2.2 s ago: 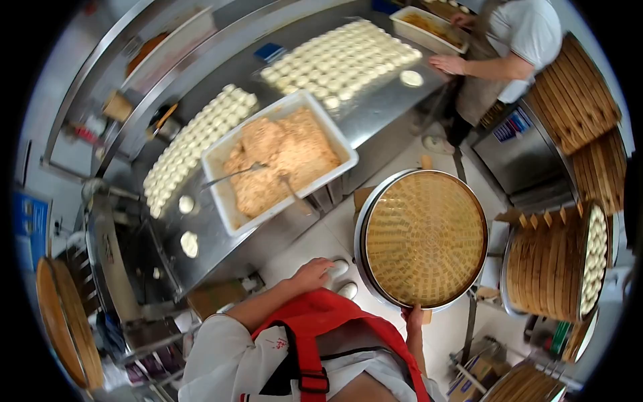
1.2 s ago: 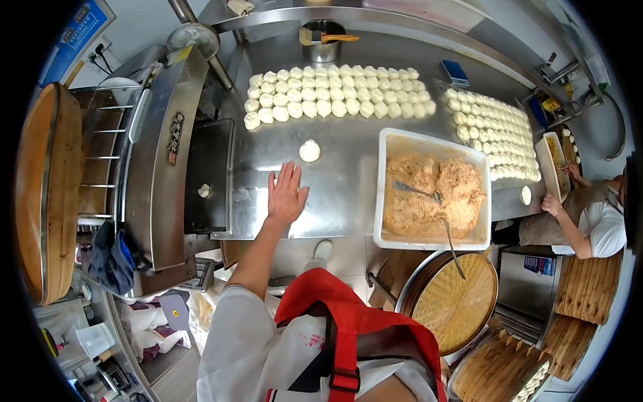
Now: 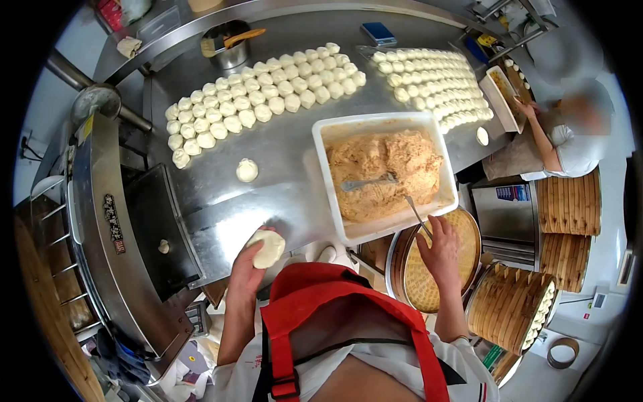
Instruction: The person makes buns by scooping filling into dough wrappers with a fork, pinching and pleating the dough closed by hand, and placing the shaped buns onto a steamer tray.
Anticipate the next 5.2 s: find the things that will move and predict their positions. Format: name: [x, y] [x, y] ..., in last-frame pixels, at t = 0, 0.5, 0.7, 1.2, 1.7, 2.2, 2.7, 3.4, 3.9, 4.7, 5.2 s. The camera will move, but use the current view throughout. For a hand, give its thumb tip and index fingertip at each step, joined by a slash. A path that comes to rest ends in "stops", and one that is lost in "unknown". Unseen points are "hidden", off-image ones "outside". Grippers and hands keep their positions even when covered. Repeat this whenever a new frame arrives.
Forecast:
white dough wrapper / bun: [267, 248] [313, 257] [330, 254] [341, 252] [359, 247] [371, 233] [389, 206] [369, 209] [377, 210] [359, 217] [374, 221]
metal fork: [418, 216] [436, 213] [450, 193] [430, 198] [458, 169] [432, 209] [414, 230] [430, 204] [413, 231] [426, 198] [435, 219]
left hand: [260, 241]/[265, 229] [313, 249]/[317, 238] [331, 245]/[334, 235] [342, 245]/[344, 236] [362, 240]/[363, 230] [372, 221]/[373, 214] [400, 209]/[390, 191] [370, 203]/[370, 190] [375, 202]/[378, 190] [368, 220]/[360, 197] [379, 223]/[374, 202]
right hand: [423, 235]/[432, 217] [451, 239]/[451, 223] [464, 224]/[463, 203] [449, 230]/[444, 203] [472, 207]/[470, 185] [445, 234]/[443, 216] [431, 248]/[422, 235] [440, 239]/[437, 213] [431, 254]/[425, 237] [436, 226]/[433, 205] [399, 250]/[400, 238]

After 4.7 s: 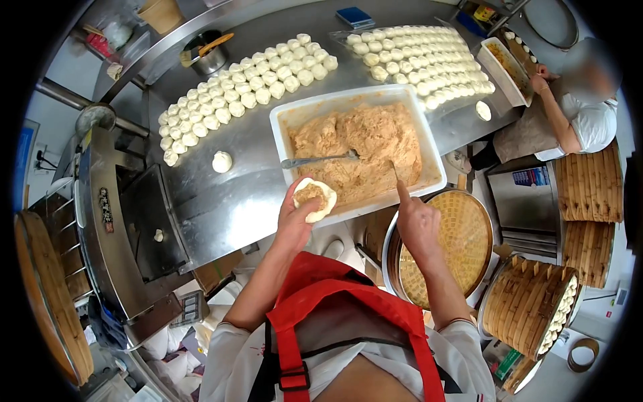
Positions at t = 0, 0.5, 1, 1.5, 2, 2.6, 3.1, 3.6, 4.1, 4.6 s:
white dough wrapper / bun: [314, 199] [324, 202] [318, 211] [320, 214] [323, 222] [323, 233] [323, 233] [327, 230] [329, 233] [323, 232]
metal fork: [397, 176] [404, 198] [404, 198] [404, 198] [404, 198] [404, 198] [404, 198] [404, 198] [404, 198] [399, 189]
left hand: [319, 200]/[313, 177] [324, 202]/[321, 180] [324, 209]/[309, 188] [326, 216]/[314, 192] [327, 218]/[327, 201] [329, 235]/[335, 209] [322, 227]/[332, 206] [320, 216]/[328, 196] [332, 229]/[339, 218] [325, 232]/[331, 214]
right hand: [410, 208]/[404, 183] [349, 232]/[354, 219] [345, 225]/[350, 221] [344, 223]/[352, 213] [344, 225]/[349, 215] [343, 232]/[346, 221] [340, 234]/[342, 222] [344, 230]/[348, 222] [347, 235]/[348, 226] [411, 206]/[418, 187]

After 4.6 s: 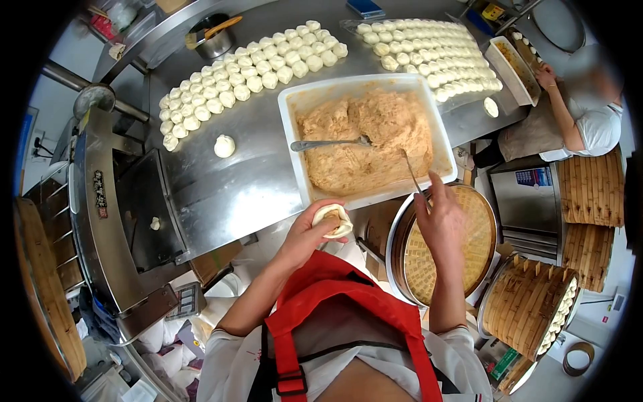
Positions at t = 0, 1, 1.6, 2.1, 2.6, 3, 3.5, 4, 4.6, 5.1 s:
white dough wrapper / bun: [333, 220] [316, 211] [309, 204] [315, 214] [321, 218] [319, 219] [321, 222] [319, 217] [322, 218] [325, 219]
metal fork: [414, 178] [384, 202] [379, 217] [412, 167] [419, 184] stops
left hand: [336, 221]/[341, 202] [300, 200]/[317, 189] [316, 204]/[312, 184] [316, 210]/[322, 192] [326, 217]/[327, 193] [324, 220]/[333, 200] [323, 226]/[336, 204] [322, 215]/[328, 201] [315, 212]/[328, 192] [321, 217]/[336, 198]
right hand: [426, 196]/[434, 176] [409, 225]/[399, 212] [411, 244]/[402, 229] [424, 188]/[425, 178] [341, 229]/[346, 212] [342, 228]/[345, 220] [339, 225]/[339, 216] [338, 219]/[339, 211] stops

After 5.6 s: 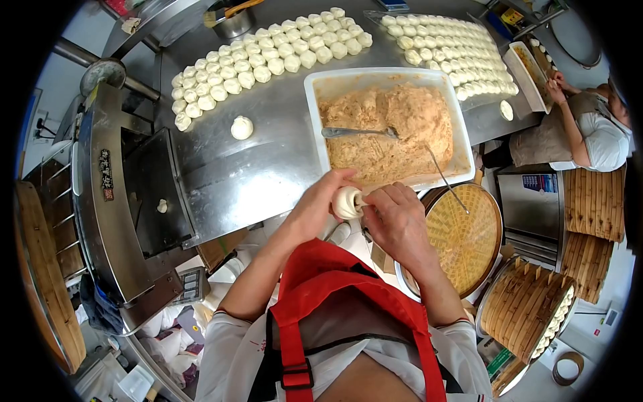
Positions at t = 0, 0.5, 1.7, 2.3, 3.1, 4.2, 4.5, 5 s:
white dough wrapper / bun: [348, 203] [346, 210] [355, 221] [358, 224] [364, 233] [379, 221] [395, 218] [418, 231]
left hand: [337, 173]/[357, 177] [324, 170]/[360, 201] [339, 176]/[360, 210] [346, 178]/[364, 210] [357, 191]/[372, 225] [363, 176]/[400, 210] [374, 178]/[408, 210] [400, 184]/[418, 195]
right hand: [369, 210]/[371, 201] [364, 216]/[364, 204] [373, 223]/[374, 213] [375, 227]/[376, 221] [375, 248]/[379, 238] [405, 234]/[412, 227] [407, 226]/[416, 221] [409, 249]/[424, 216]

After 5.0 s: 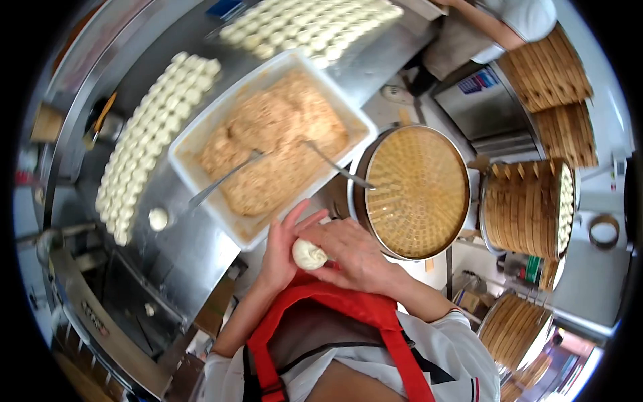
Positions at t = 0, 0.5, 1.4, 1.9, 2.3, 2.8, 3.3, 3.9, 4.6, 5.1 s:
white dough wrapper / bun: [308, 253] [416, 185] [418, 140] stops
white pleated bun: [158, 218] [158, 218] [158, 218] [158, 218] [158, 218] [158, 218] [154, 228] [180, 265] [422, 188] [439, 159]
white dough ball: [122, 237] [122, 237] [122, 237] [122, 237] [122, 237] [122, 237] [124, 234] [136, 255] [199, 270] [238, 272]
left hand: [272, 214]/[311, 202] [280, 246]/[285, 223] [326, 226]/[315, 206] [307, 236]/[298, 213] [242, 273]/[243, 243] [144, 279]/[145, 269] [121, 237]/[117, 238] [133, 257]/[129, 247] [193, 265]/[192, 256] [236, 266]/[226, 263]
right hand: [316, 269]/[305, 236] [411, 190]/[420, 177] [412, 143]/[423, 137] [411, 144]/[430, 138] [391, 193]/[392, 188] [183, 271]/[180, 250] [161, 235]/[152, 214] [195, 279]/[183, 258] [404, 194]/[418, 184] [419, 164]/[430, 159]

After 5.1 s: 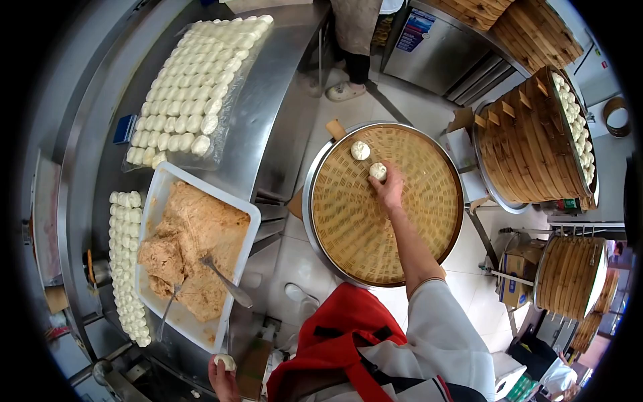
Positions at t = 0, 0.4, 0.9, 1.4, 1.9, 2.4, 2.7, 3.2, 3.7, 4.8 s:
metal fork: [226, 281] [226, 281] [226, 281] [226, 281] [226, 281] [216, 274] [206, 273] [195, 282] [193, 282] [183, 244]
white pleated bun: [378, 172] [379, 171] [369, 178] [322, 233] [322, 233] [322, 233] [322, 233] [322, 233] [322, 233] hidden
white dough ball: [225, 363] [229, 357] [222, 360] [201, 352] hidden hidden hidden hidden hidden hidden
left hand: [220, 360]/[218, 354] [222, 355]/[219, 348] [217, 356]/[215, 348] [199, 351]/[195, 345] [189, 331]/[175, 326] unknown
right hand: [371, 177]/[383, 163] [370, 180]/[383, 162] [370, 185]/[381, 165] [381, 206]/[391, 185] [304, 236]/[304, 210] [217, 294]/[224, 277] [221, 297]/[210, 283] [224, 311]/[194, 296] [201, 305]/[201, 291] [202, 263]/[180, 250]

